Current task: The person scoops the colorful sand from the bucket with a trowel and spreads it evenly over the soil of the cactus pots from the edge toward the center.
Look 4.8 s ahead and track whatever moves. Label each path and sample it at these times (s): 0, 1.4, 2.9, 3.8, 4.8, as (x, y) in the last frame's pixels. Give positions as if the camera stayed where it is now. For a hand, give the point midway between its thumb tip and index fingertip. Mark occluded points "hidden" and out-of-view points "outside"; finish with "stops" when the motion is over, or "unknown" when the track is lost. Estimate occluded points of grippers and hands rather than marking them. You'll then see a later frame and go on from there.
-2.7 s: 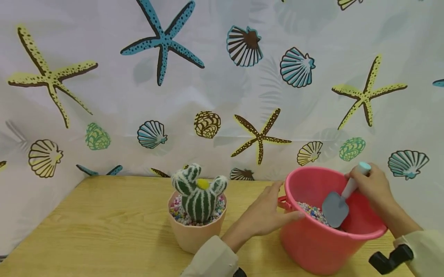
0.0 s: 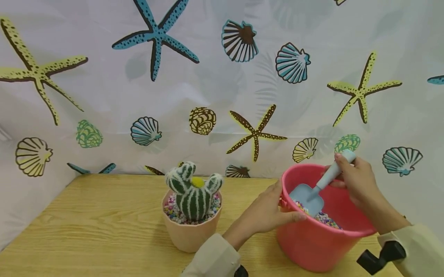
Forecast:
light blue plastic trowel: (315, 192) (326, 181) (311, 180) (279, 184) (264, 184)
left hand: (280, 188) (273, 188) (235, 199) (181, 216) (170, 200)
right hand: (312, 154) (327, 152) (325, 158) (293, 160) (278, 159)

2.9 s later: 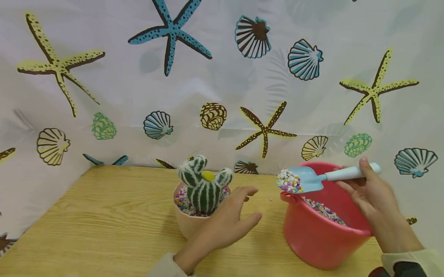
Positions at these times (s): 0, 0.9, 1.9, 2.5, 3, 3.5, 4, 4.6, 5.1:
light blue plastic trowel: (320, 178) (288, 180) (273, 180) (271, 179) (269, 179) (268, 178) (267, 179) (264, 178) (260, 179)
left hand: (245, 193) (193, 208) (181, 192) (186, 195) (183, 194) (184, 196) stops
right hand: (336, 156) (303, 157) (288, 156) (285, 154) (284, 153) (282, 153) (280, 153) (275, 153) (269, 152)

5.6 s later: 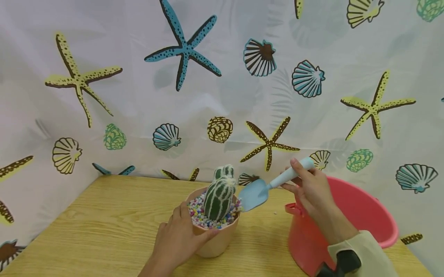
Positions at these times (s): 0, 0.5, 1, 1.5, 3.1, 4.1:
light blue plastic trowel: (267, 187) (257, 191) (258, 192) (263, 191) (359, 194) hidden
right hand: (273, 158) (260, 161) (260, 164) (268, 162) (366, 165) unknown

